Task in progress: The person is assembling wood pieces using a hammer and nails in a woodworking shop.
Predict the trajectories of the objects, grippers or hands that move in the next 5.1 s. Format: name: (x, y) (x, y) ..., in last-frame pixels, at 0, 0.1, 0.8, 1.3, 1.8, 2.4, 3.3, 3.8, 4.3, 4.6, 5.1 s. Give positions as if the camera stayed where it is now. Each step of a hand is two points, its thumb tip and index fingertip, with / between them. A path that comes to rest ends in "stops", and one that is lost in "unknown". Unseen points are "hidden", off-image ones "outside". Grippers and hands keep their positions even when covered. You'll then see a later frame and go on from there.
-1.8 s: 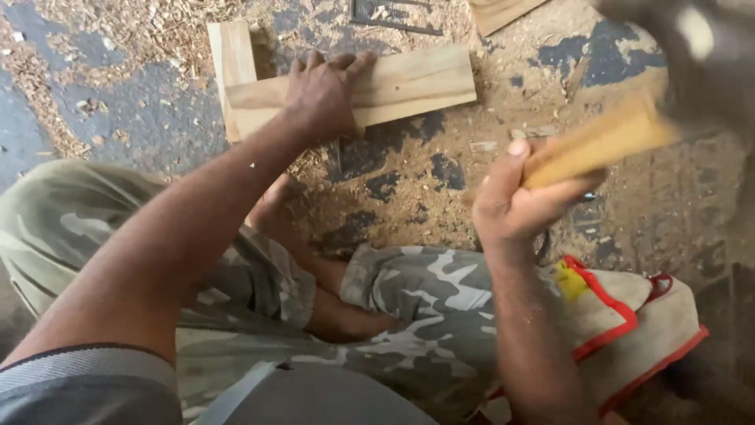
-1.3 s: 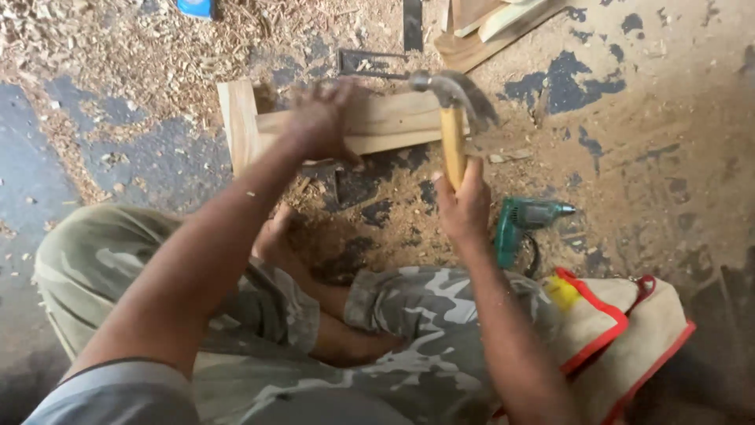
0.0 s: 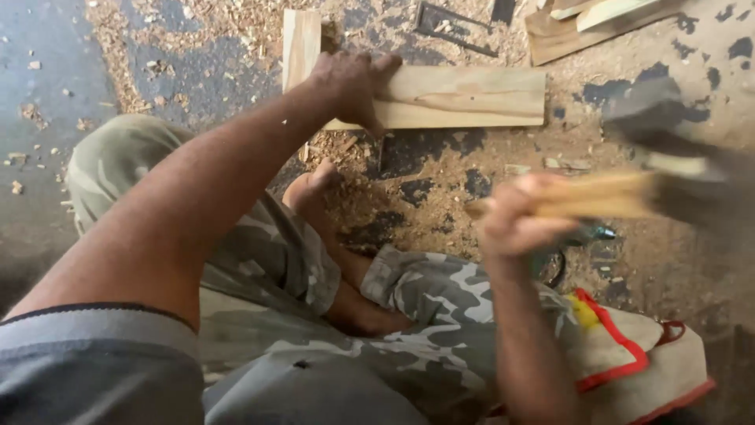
claw hammer with wooden handle: (613, 195) (458, 136) (627, 138) (674, 181) (461, 123) (439, 210) (428, 225) (507, 118) (478, 120) (476, 132) (471, 122)
wooden board with handle block: (425, 97) (419, 96) (431, 90) (431, 90) (436, 89) (459, 37) (422, 66) (384, 93) (378, 98) (386, 100) (388, 93)
left hand: (376, 143)/(396, 63) (376, 142)/(395, 62) (386, 145)/(399, 62) (388, 141)/(399, 62) (390, 136)/(400, 58) (415, 107)/(424, 77) (389, 126)/(410, 22) (391, 148)/(400, 45) (376, 154)/(411, 55) (377, 156)/(415, 56) (384, 150)/(415, 52)
right hand: (489, 166)/(499, 156) (472, 161)/(481, 151) (517, 164)/(547, 150) (517, 159)/(525, 167) (468, 171)/(488, 147) (420, 208)/(422, 210) (442, 189)/(435, 193) (488, 139)/(515, 113) (474, 137)/(487, 129) (479, 131)/(492, 128) (473, 151)/(482, 133)

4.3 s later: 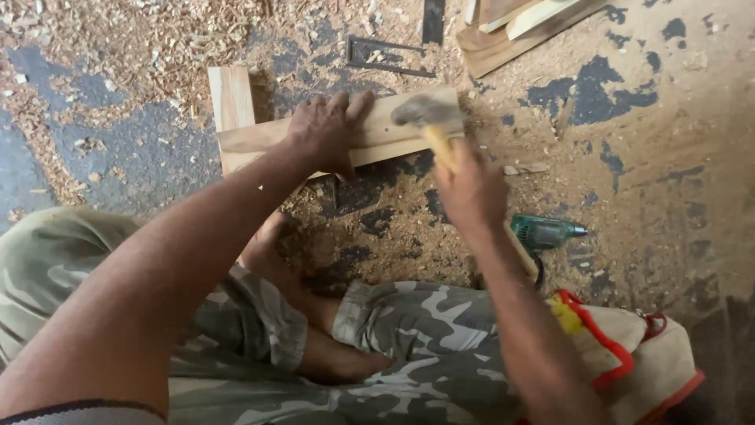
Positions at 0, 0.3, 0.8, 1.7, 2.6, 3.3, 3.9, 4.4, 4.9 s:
claw hammer with wooden handle: (440, 144) (440, 156) (437, 145) (469, 164) (424, 254) (413, 254) (413, 241) (434, 223) (420, 163)
wooden board with handle block: (344, 135) (353, 136) (354, 127) (395, 129) (397, 120) stops
thin metal nail punch: (335, 194) (335, 194) (335, 194) (335, 194) (335, 194) (381, 128) hidden hidden hidden
left hand: (350, 188)/(368, 91) (351, 190)/(372, 91) (357, 183)/(372, 87) (349, 185)/(357, 102) (343, 175)/(365, 84) (373, 126)/(376, 126) unknown
right hand: (440, 159)/(452, 150) (443, 154)/(455, 150) (444, 171)/(449, 153) (448, 165)/(462, 150) (372, 205)/(384, 206) (411, 218)/(445, 208) (404, 236)/(412, 228) (419, 232)/(443, 205) (417, 184)/(439, 153)

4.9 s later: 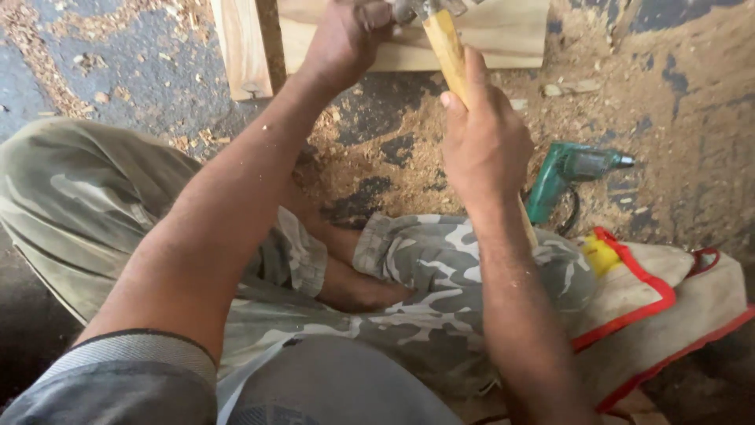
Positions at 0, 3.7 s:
claw hammer with wooden handle: (454, 68) (549, 123)
left hand: (395, 20)/(392, 26) outside
right hand: (450, 93)/(479, 49) (530, 104)/(546, 110)

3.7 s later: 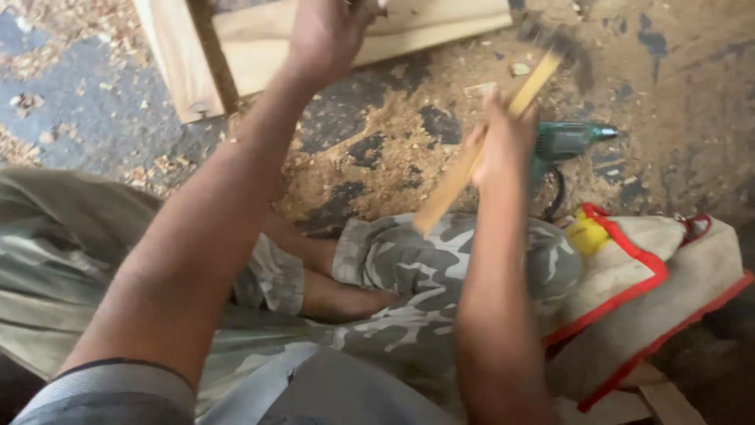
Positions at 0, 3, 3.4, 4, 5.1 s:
claw hammer with wooden handle: (513, 109) (455, 54) (425, 41) (415, 63) (449, 138)
wooden board with handle block: (368, 29) hidden hidden (298, 41) outside
right hand: (492, 93)/(508, 96) (437, 82)/(459, 59) (417, 67)/(441, 37) (431, 98)/(450, 84) (431, 136)/(450, 121)

